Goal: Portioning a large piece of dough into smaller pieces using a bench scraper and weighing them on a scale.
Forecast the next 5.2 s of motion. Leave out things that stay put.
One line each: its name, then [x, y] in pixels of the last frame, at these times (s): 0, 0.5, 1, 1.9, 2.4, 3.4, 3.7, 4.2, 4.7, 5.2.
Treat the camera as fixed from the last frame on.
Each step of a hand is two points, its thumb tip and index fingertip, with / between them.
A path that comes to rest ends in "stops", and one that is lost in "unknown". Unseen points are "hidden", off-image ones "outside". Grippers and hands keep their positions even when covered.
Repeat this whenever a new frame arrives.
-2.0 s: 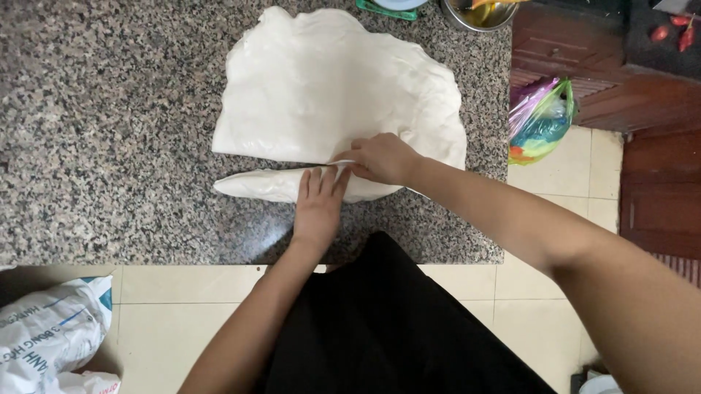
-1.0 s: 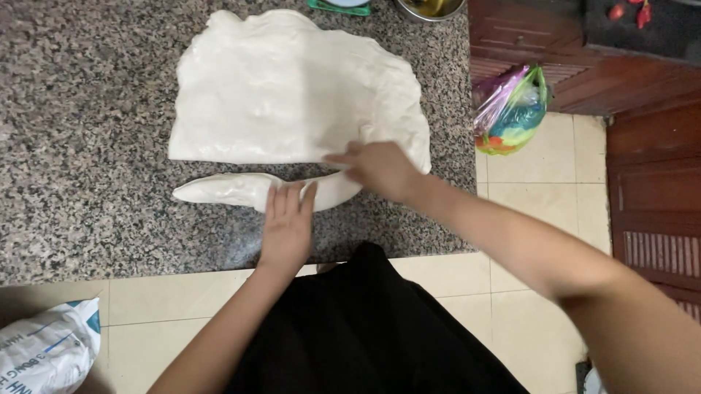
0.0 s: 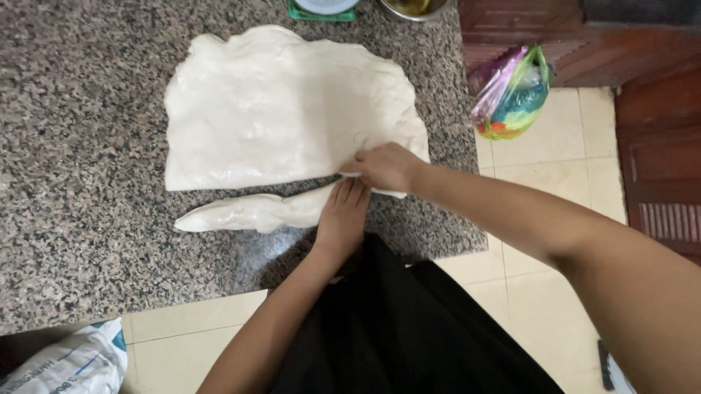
white plastic bench scraper: [350, 174] [379, 193] [410, 169] [404, 175] [368, 185] [379, 124] stops
long dough strip: [296, 210] [299, 210] [302, 207] [301, 204] [298, 206] [308, 207] [299, 206] [307, 208] [315, 207] [309, 203]
left hand: [361, 212]/[365, 182] [365, 267]/[371, 216] [390, 214]/[403, 180] [370, 225]/[385, 195] [358, 223]/[359, 193] [372, 188]/[365, 185] [368, 181]/[361, 181] [302, 212]/[272, 185] [266, 239]/[247, 192] [261, 238]/[244, 189]
right hand: [360, 179]/[339, 167] [397, 196]/[368, 190] [418, 179]/[402, 167] [413, 188]/[399, 176] [373, 193]/[368, 180] [403, 223]/[408, 192] [414, 188]/[425, 176] [404, 200]/[405, 175] [371, 228]/[367, 181] [352, 228]/[359, 183]

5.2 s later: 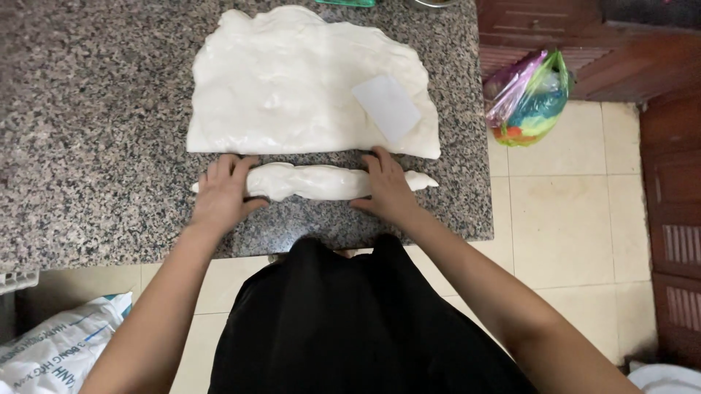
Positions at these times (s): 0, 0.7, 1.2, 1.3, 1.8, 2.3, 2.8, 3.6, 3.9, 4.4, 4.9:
white plastic bench scraper: [386, 106] [387, 97] [331, 107] [276, 142] [229, 158] [219, 162] [416, 140] [454, 121] [442, 124] [331, 127] [213, 155]
long dough strip: [314, 182] [307, 173] [294, 169] [265, 165] [327, 164] stops
white dough portion: hidden hidden hidden hidden [241, 171] [217, 184] outside outside outside [235, 117] [203, 154]
left hand: [265, 206]/[254, 159] [254, 193]/[230, 147] [226, 189]/[200, 146] [230, 189]/[213, 144] [230, 177]/[227, 164] [215, 186]/[208, 172] outside outside outside [237, 120]/[232, 115] [210, 168]/[176, 134]
right hand: [354, 207]/[364, 164] [373, 110]/[413, 76] [310, 95]/[333, 69] [259, 128]/[274, 102] [228, 162]/[228, 135] [224, 167]/[227, 139] [422, 123]/[443, 115] [466, 103]/[473, 101] [451, 107]/[456, 105] [325, 107]/[338, 93] [202, 146]/[196, 120]

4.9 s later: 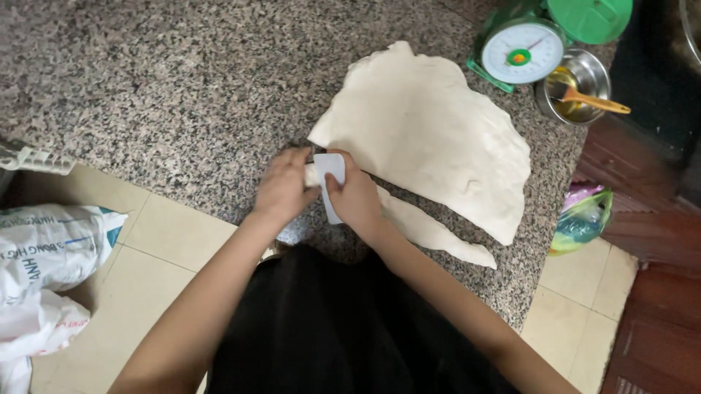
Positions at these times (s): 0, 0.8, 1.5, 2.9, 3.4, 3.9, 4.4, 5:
white plastic bench scraper: [331, 185] [403, 202] [559, 264] [462, 210] [417, 215] [383, 214] [375, 196] [397, 236]
long dough strip: [416, 224] [416, 224] [416, 224] [416, 224] [416, 224] [426, 230] [427, 237] [427, 237]
white dough portion: [311, 174] [314, 113] [524, 32] hidden [200, 37] stops
triangular dough scrap: hidden [355, 183] [355, 183] [355, 183] [341, 178] [331, 185] stops
left hand: [316, 192]/[301, 150] [342, 130]/[323, 93] [552, 49]/[558, 29] outside [339, 185]/[345, 164] [362, 224]/[373, 182] [357, 210]/[359, 198] [349, 222]/[356, 179]
right hand: [328, 176]/[332, 151] [401, 190]/[417, 169] [574, 253]/[582, 252] [472, 193]/[481, 186] [423, 199]/[436, 191] [384, 205]/[397, 186] [375, 196]/[382, 178] [397, 225]/[409, 207]

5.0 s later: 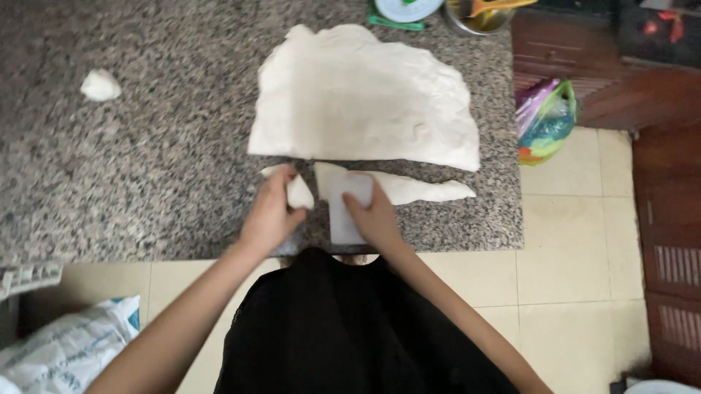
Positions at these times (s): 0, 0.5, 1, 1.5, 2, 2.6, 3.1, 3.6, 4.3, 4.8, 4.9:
white plastic bench scraper: [350, 207] [546, 164] [556, 143] [529, 135] [509, 136] [405, 175] [362, 204] [353, 198] [358, 204] [531, 165] [548, 168]
long dough strip: [394, 188] [394, 188] [394, 188] [394, 188] [394, 188] [394, 188] [409, 200] stops
white dough portion: [299, 193] outside outside outside outside [170, 110] stops
white dough portion: hidden hidden hidden hidden hidden hidden hidden [344, 201] [300, 184] outside outside
left hand: [303, 213]/[292, 172] outside outside outside outside [276, 180]/[274, 162] [344, 219]/[344, 179] [346, 218]/[342, 177] [308, 204]/[303, 165] outside outside
right hand: [346, 197]/[352, 176] [561, 151]/[575, 144] [573, 128]/[581, 123] [540, 119]/[547, 113] [519, 120]/[527, 112] [407, 159]/[418, 140] [360, 194]/[365, 169] [353, 190]/[353, 168] [355, 197]/[361, 172] [540, 149]/[557, 140] [559, 153]/[570, 147]

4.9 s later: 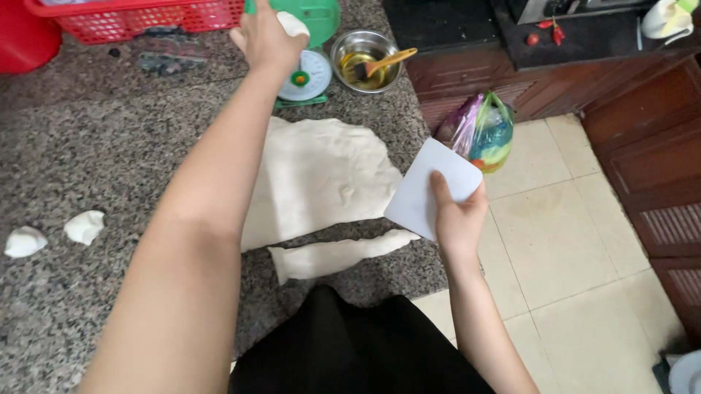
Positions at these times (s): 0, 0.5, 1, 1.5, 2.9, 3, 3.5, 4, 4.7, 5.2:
white plastic bench scraper: [432, 189] [427, 179] [426, 189] [338, 225] [232, 272] [232, 270] [339, 206] [436, 185] [427, 184] [404, 190]
white dough portion: [292, 25] [299, 31] [297, 37] [268, 198] [255, 285] [253, 284] [240, 123] [296, 27] [291, 23] [250, 93]
left hand: [302, 38]/outside [313, 55]/outside [287, 57]/outside [276, 213]/[262, 186] [252, 293]/[237, 272] [251, 298]/[234, 274] [247, 141]/[217, 105] [292, 29]/[283, 6] [295, 29]/[288, 20] [246, 104]/[224, 76]
right hand: [435, 174]/[446, 164] [433, 164]/[441, 155] [431, 174]/[439, 166] [334, 211]/[341, 189] [235, 273]/[225, 254] [236, 271]/[227, 251] [334, 194]/[340, 169] [438, 171]/[448, 161] [430, 169]/[440, 159] [406, 177]/[415, 165]

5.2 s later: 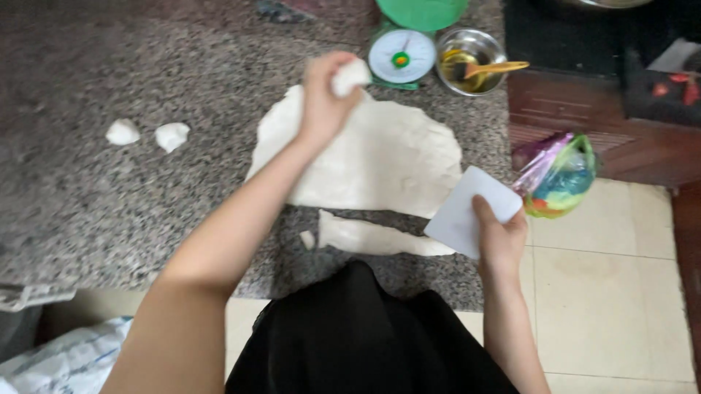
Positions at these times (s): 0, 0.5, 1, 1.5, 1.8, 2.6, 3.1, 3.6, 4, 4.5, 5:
white plastic bench scraper: [471, 211] [405, 217] [375, 254] [352, 246] [346, 244] [385, 253] [511, 231] [507, 208] [488, 205] [484, 209] [396, 225]
long dough strip: [381, 239] [381, 239] [418, 248] [399, 243] [411, 247] stops
white dough portion: [350, 77] [186, 112] [207, 151] stops
white dough portion: hidden hidden hidden hidden hidden [336, 227] [444, 42] [433, 26] [434, 25] [434, 25] hidden
left hand: [352, 85]/[345, 53] [171, 135]/[153, 112] [341, 259]/[344, 221] [334, 257]/[338, 226] [337, 258]/[339, 222] [335, 241]/[336, 213] [442, 55]/[431, 10] [430, 29]/[415, 17] [424, 38]/outside [417, 38]/[426, 2] [310, 249]/[325, 234]
right hand: [478, 199]/[490, 190] [406, 204]/[419, 192] [374, 242]/[389, 219] [351, 238]/[359, 216] [346, 237]/[353, 215] [384, 240]/[397, 221] [521, 219]/[532, 214] [520, 195]/[527, 191] [500, 190]/[507, 189] [494, 194]/[501, 190] [398, 208]/[408, 198]

